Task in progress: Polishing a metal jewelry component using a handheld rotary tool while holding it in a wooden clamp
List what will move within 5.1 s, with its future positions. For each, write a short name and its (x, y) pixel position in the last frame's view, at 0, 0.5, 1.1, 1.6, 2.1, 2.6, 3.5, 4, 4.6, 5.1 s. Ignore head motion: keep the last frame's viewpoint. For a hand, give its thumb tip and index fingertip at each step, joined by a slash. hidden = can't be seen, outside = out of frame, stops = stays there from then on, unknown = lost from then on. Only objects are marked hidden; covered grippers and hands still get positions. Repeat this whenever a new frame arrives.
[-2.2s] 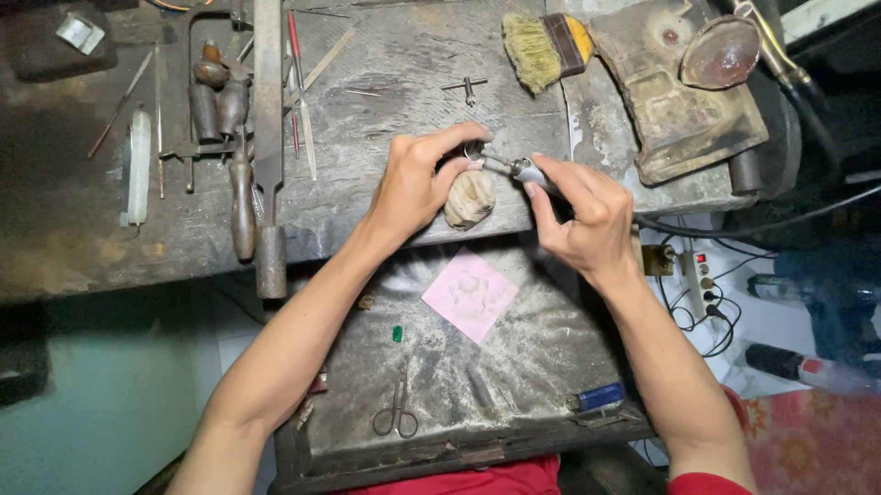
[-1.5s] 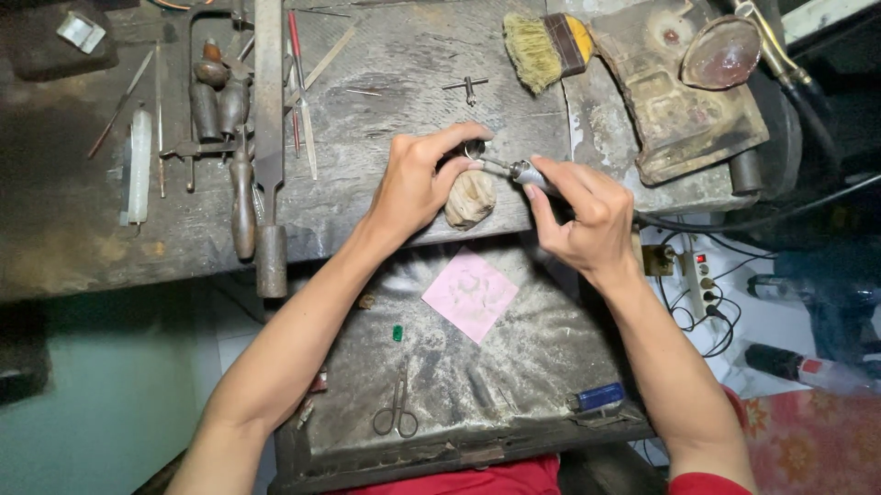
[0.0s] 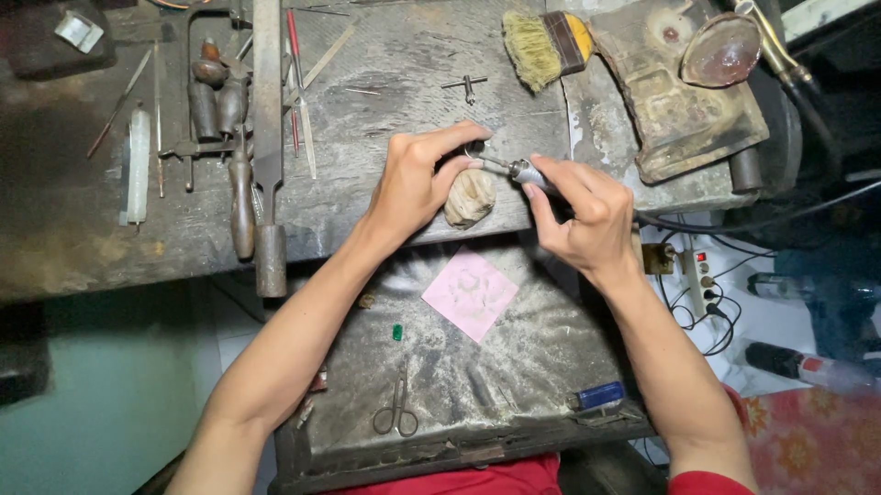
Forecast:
left hand: (480, 157)/(490, 134) (478, 156)/(489, 135) (479, 158)/(489, 135) (478, 159)/(487, 134) (476, 160)/(487, 134) (474, 160)/(485, 136) (477, 159)/(485, 133) (477, 158)/(491, 134) (475, 157)/(464, 131) (475, 160)/(456, 120)

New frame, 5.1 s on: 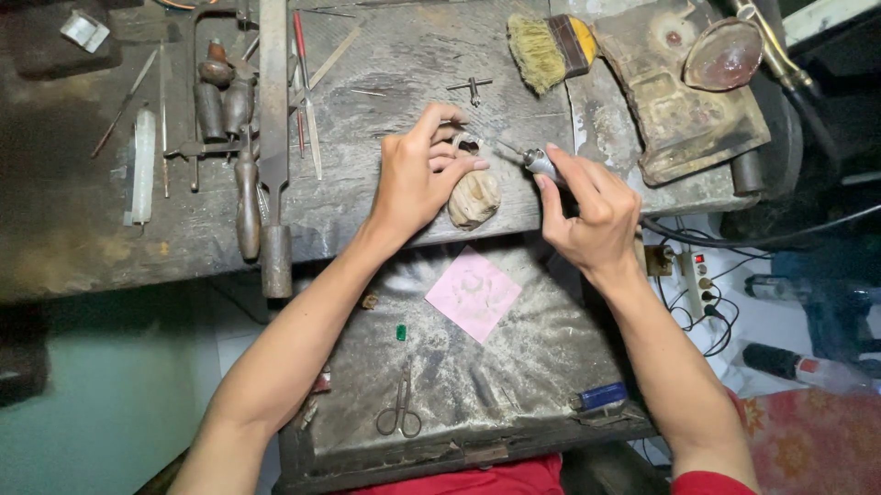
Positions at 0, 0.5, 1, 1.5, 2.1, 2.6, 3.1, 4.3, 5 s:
left hand: (481, 162)/(463, 121) (480, 160)/(466, 128) (478, 159)/(475, 127) stops

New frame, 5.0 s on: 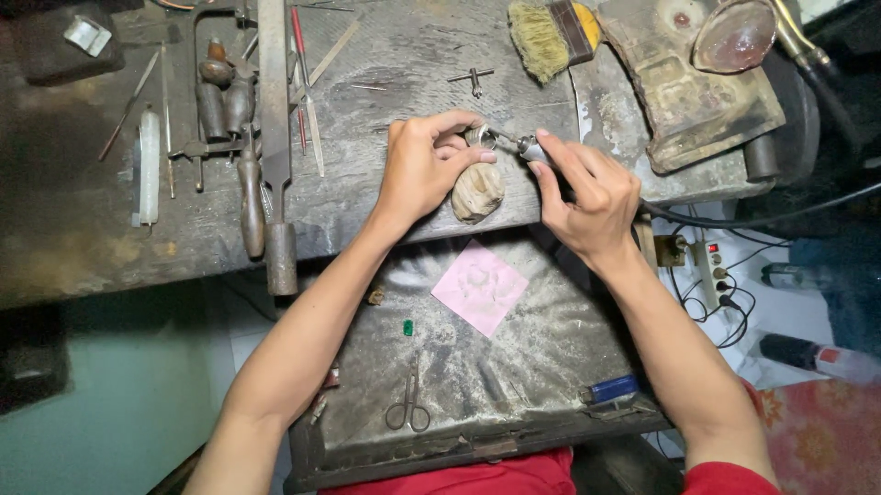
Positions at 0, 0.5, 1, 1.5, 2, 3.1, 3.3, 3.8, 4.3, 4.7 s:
silver metal ring: (480, 138) (480, 136) (474, 122) (467, 124) (471, 126) (487, 138) stops
left hand: (490, 155)/(483, 122) (490, 155)/(484, 123) (472, 131)/(469, 105) (470, 122)/(467, 91) (469, 124)/(477, 95) (492, 152)/(498, 118) (495, 153)/(501, 122) (499, 154)/(504, 129) stops

